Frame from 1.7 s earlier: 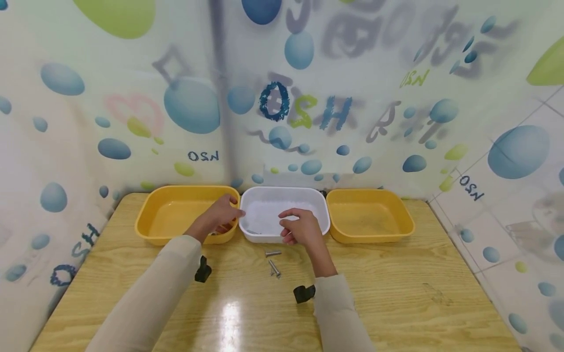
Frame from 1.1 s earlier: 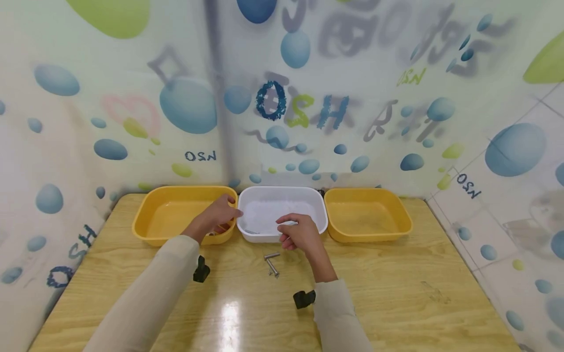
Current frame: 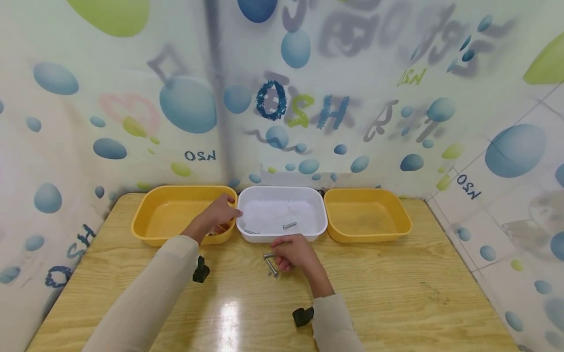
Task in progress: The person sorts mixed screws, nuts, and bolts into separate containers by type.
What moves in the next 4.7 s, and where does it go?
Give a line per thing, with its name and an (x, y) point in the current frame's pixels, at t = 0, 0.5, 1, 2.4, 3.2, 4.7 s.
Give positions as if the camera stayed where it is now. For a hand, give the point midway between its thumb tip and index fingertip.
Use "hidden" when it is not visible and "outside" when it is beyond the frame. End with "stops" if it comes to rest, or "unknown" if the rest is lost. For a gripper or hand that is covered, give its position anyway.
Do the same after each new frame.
silver hex bolt: (270, 255) (270, 255) (271, 255) (267, 253) (274, 222) (257, 229)
right hand: (268, 250) (267, 255) (267, 257) (266, 254) (271, 224) (274, 227)

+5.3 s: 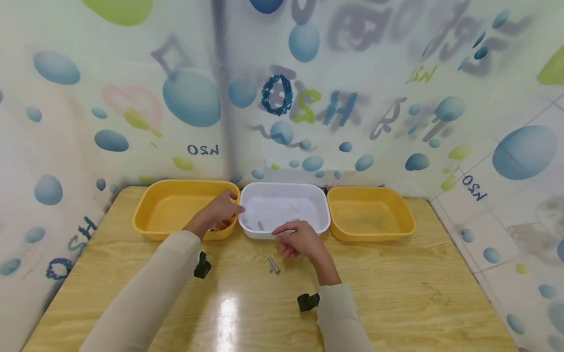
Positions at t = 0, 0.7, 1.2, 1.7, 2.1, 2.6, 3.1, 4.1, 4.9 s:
silver hex bolt: (274, 265) (274, 265) (274, 265) (270, 267) (269, 265) (268, 264) (268, 263) (269, 238) (277, 215)
right hand: (270, 238) (265, 252) (265, 259) (267, 264) (268, 264) (268, 264) (267, 262) (267, 238) (276, 209)

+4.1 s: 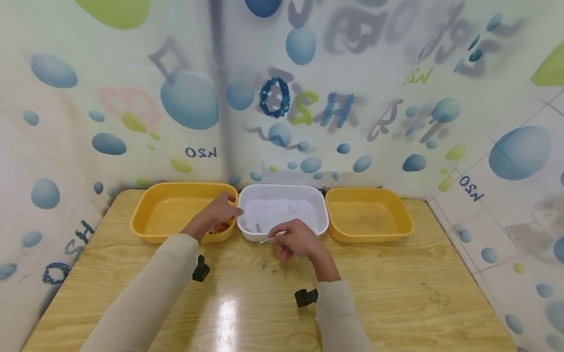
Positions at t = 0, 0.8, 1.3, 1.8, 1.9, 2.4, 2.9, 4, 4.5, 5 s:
silver hex bolt: (267, 240) (276, 217) (270, 227) stops
left hand: (233, 207) (233, 207) (234, 207) (233, 207) (233, 207) (232, 197) (248, 185) (274, 256) (271, 272) (270, 272)
right hand: (266, 240) (274, 211) (276, 211) (274, 211) (274, 210) (285, 199) (329, 186) (397, 205) (399, 212) (399, 211)

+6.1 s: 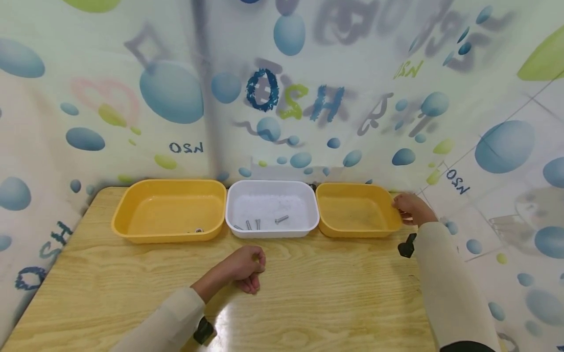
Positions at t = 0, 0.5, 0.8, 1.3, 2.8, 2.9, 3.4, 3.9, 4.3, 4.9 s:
small metal washer: (263, 268) (264, 267) (272, 262) (290, 229) (333, 209) (335, 208) hidden hidden hidden hidden
left hand: (260, 269) (260, 267) (268, 261) (286, 229) (327, 213) (328, 211) (329, 210) (333, 215) (317, 219) (286, 235)

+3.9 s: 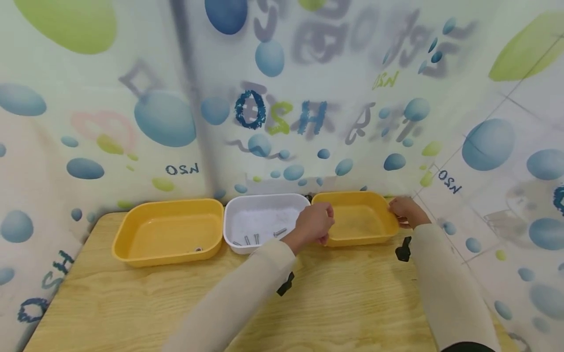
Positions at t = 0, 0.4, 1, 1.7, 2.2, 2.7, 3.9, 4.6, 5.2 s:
small metal washer: hidden hidden hidden hidden hidden (255, 272) (258, 267) (282, 245) (312, 222)
left hand: (327, 222) (311, 228) (282, 246) (259, 264) (250, 275) (250, 276) (255, 268) (280, 245) (310, 222)

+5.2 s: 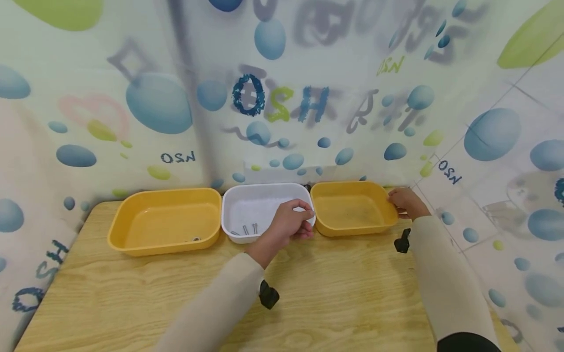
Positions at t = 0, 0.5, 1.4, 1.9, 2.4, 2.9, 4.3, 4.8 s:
small metal washer: (312, 213) (329, 210) hidden hidden hidden hidden hidden hidden
left hand: (309, 213) (325, 210) (335, 201) (329, 203) (315, 200) (300, 201) (261, 248) (252, 259)

